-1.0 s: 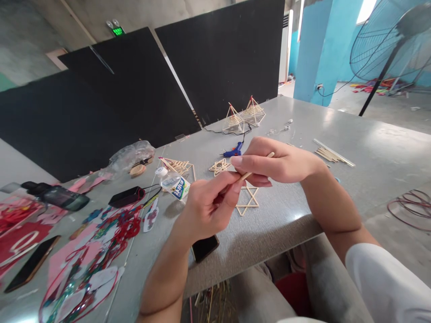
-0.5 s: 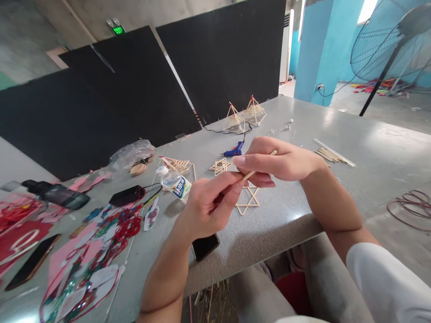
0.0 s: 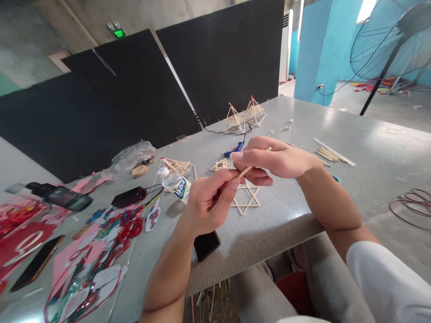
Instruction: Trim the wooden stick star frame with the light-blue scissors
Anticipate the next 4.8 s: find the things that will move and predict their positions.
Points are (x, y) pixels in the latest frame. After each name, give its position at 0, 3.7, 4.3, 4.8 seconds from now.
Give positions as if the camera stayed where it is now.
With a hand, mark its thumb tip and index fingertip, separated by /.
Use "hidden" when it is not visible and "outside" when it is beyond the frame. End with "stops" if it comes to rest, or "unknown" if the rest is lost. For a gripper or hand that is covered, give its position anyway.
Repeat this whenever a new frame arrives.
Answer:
short wooden stick: (251, 166) (187, 237) (182, 246) (176, 258)
white earbud case: hidden (178, 235) (180, 228) (196, 251)
left hand: (238, 182)/(244, 186) (194, 236)/(186, 237) (187, 233)/(175, 240) (212, 256)/(196, 255)
right hand: (221, 164)/(267, 177) (205, 221)/(206, 212) (265, 236)/(251, 223) (252, 258)/(242, 241)

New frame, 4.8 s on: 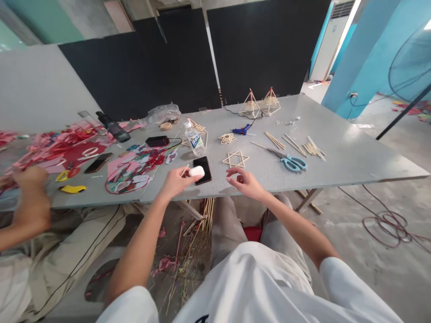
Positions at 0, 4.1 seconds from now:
white earbud case: (196, 172) (239, 237)
left hand: (204, 176)/(195, 177) (246, 248)/(242, 241)
right hand: (226, 180)/(224, 175) (252, 224)/(253, 234)

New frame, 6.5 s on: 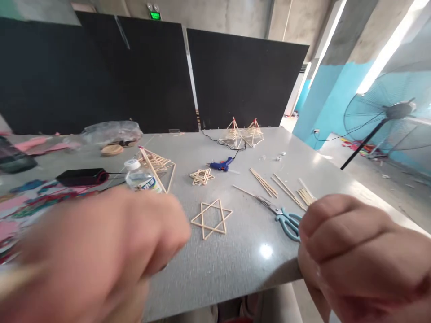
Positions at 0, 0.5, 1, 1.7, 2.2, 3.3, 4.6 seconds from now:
short wooden stick: hidden hidden (209, 227) (222, 210) (127, 241) (126, 241) (119, 248)

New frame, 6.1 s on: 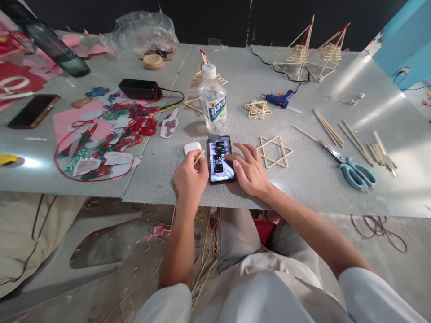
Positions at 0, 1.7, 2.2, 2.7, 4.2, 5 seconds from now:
left hand: (201, 157)/(202, 154) (300, 287)/(278, 268) (279, 276)/(273, 279) (282, 267)/(278, 276) (288, 280)/(286, 273) (288, 282)/(286, 277)
right hand: (234, 163)/(223, 158) (236, 182)/(224, 177) (244, 179)/(233, 180) (245, 177)/(234, 180) (237, 171)/(227, 161) (233, 180)/(223, 171)

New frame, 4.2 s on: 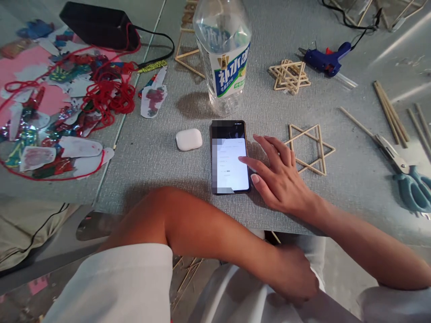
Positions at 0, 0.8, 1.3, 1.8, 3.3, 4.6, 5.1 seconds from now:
left hand: (297, 292)/(294, 285) (296, 293)/(294, 286) (294, 287)/(293, 285) (300, 288)/(290, 287) (305, 290)/(295, 280) (296, 281)/(288, 275) (295, 283)/(286, 276)
right hand: (253, 176)/(240, 160) (248, 190)/(234, 176) (256, 185)/(240, 171) (259, 179)/(246, 165) (253, 179)/(238, 166) (259, 173)/(242, 161) (257, 177)/(241, 169)

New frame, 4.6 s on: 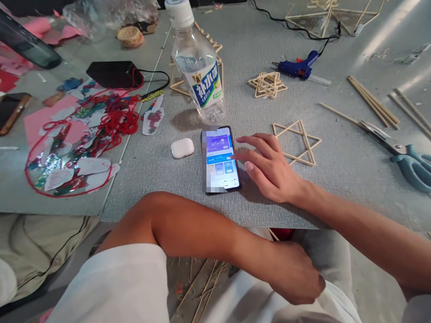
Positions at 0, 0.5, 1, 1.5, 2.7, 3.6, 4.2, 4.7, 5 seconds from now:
left hand: (312, 292)/(303, 286) (311, 296)/(300, 289) (311, 297)/(302, 289) (304, 283)/(302, 287) (301, 283)/(295, 282) (293, 281)/(289, 281) stops
right hand: (245, 168)/(229, 160) (243, 171)/(231, 168) (235, 180)/(221, 170) (244, 167)/(230, 159) (244, 168)/(232, 164) (244, 167)/(232, 164) (244, 169)/(227, 157) (246, 165)/(232, 160) (239, 174)/(225, 168)

